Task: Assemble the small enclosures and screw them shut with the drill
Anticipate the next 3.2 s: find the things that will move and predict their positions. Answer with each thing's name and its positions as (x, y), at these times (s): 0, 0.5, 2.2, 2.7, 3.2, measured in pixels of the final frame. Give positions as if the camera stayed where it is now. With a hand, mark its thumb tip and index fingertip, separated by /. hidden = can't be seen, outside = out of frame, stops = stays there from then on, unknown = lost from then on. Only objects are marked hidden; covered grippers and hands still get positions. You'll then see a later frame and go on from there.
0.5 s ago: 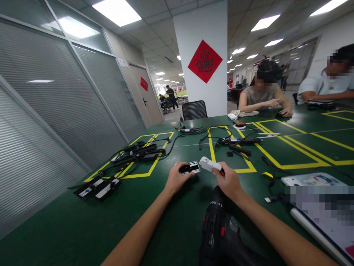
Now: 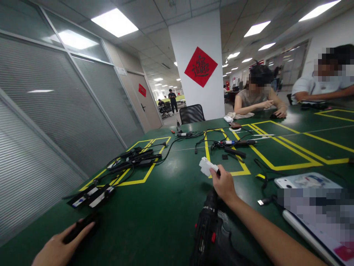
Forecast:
small black enclosure shell: (147, 195) (82, 234) (82, 234) (82, 234) hidden
white plastic insert: (208, 167) (200, 170) hidden hidden (75, 233)
small black plastic piece: (218, 173) (213, 173) (209, 182) (208, 181) (196, 186)
right hand: (212, 169)/(215, 172) (206, 173)/(208, 173) (205, 178)/(202, 176) (206, 178)/(202, 175) (197, 188)/(190, 179)

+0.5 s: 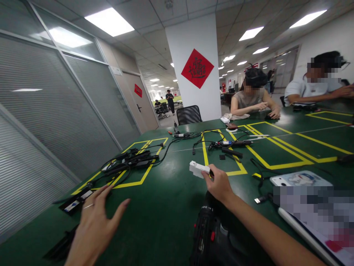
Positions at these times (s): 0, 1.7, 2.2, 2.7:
white plastic insert: (199, 170) hidden hidden (70, 238)
small black plastic piece: (211, 174) (207, 182) (206, 181) (194, 186)
right hand: (205, 173)/(206, 174) (203, 179)/(200, 176) (204, 179)/(200, 175) (196, 188)/(188, 179)

